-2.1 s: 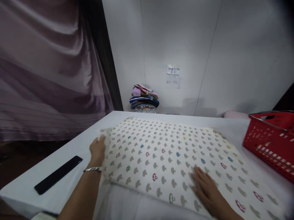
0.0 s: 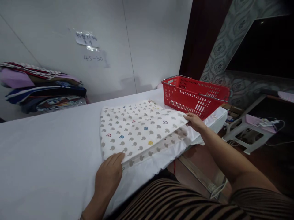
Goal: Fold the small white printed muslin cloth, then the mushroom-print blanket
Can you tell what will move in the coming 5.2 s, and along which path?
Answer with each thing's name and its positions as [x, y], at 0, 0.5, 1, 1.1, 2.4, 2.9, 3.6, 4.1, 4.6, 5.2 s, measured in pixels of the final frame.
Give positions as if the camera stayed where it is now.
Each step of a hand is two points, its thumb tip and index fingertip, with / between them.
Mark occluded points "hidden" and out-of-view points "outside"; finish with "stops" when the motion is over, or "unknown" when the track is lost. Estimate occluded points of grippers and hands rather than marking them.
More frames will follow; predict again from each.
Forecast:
white mushroom-print blanket: [136, 127] [136, 128] [136, 129] [137, 130] [115, 70] [92, 130] [89, 136] [83, 146] [90, 141] [93, 146]
left hand: [116, 165]/[123, 156] [111, 174]/[118, 165] [107, 174]/[107, 166] [102, 177]/[105, 165] outside/[43, 41] unknown
right hand: [182, 119]/[184, 120] [184, 128]/[186, 130] [184, 132]/[186, 133] [184, 131]/[186, 133] [167, 60]/[166, 58] [111, 165]/[112, 160] [94, 194]/[87, 180] [120, 142]/[115, 141] [143, 120]/[143, 114] [150, 122]/[148, 118]

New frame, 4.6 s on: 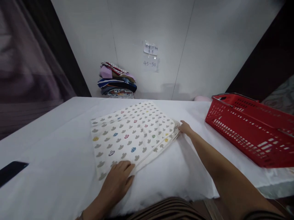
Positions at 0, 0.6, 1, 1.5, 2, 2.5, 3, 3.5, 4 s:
white mushroom-print blanket: [133, 130] [136, 135] [135, 136] [135, 136] [135, 137] [134, 135] stops
left hand: [130, 176]/[136, 168] [129, 188]/[134, 178] [134, 179]/[137, 168] [126, 182]/[137, 168] [128, 179]/[135, 169] [135, 175]/[140, 174] [137, 183]/[142, 181] [159, 158]/[162, 156] [173, 155]/[174, 155]
right hand: [178, 129]/[179, 122] [186, 135]/[184, 129] [176, 131]/[178, 132] [173, 129]/[176, 129] unknown

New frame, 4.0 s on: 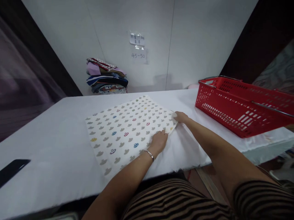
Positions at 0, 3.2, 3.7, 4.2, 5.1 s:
white mushroom-print blanket: [128, 123] [131, 67] [146, 113] [139, 120] [136, 121]
left hand: [164, 138]/[166, 138] [64, 54]/[70, 48] [110, 138]/[115, 137] [100, 153]/[104, 145] [99, 150]/[97, 146]
right hand: [175, 119]/[175, 115] [183, 55]/[184, 58] [186, 125]/[186, 126] [161, 132]/[160, 129] [108, 136]/[106, 137]

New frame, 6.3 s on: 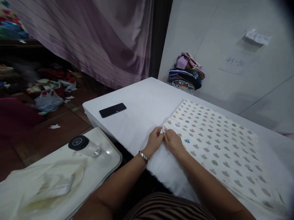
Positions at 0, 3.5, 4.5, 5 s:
right hand: [164, 134]/[163, 135] [179, 103]/[181, 102] [165, 132]/[165, 125] [185, 153]/[181, 149]

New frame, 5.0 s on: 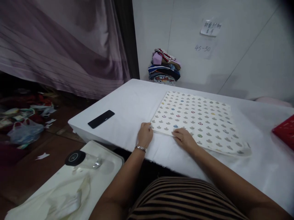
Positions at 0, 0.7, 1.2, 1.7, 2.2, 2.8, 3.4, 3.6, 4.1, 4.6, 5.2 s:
white mushroom-print blanket: [195, 116] [199, 119] [200, 119] [200, 119] [199, 119] [199, 118] [200, 119] [200, 119] [199, 120] stops
left hand: [150, 129]/[152, 125] [162, 132]/[163, 133] [164, 132]/[164, 133] [164, 132]/[165, 133] [168, 134]/[167, 135] [167, 134]/[168, 133] [162, 129]/[164, 129] [165, 132]/[166, 133] [171, 133]/[170, 134] [169, 137]/[169, 137] [163, 135]/[162, 136]
right hand: [174, 137]/[170, 135] [177, 135]/[173, 136] [176, 137]/[174, 137] [178, 134]/[173, 133] [178, 134]/[174, 136] [175, 135]/[173, 135] [178, 133]/[173, 130] [178, 132]/[174, 129] [179, 131]/[174, 129] [177, 138]/[171, 135] [177, 135]/[173, 133]

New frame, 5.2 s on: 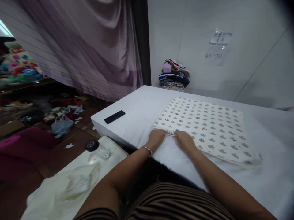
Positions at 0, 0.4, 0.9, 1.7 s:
left hand: [165, 135]/[164, 136] [159, 133]/[159, 135] [158, 133]/[161, 134] [159, 131]/[164, 129]

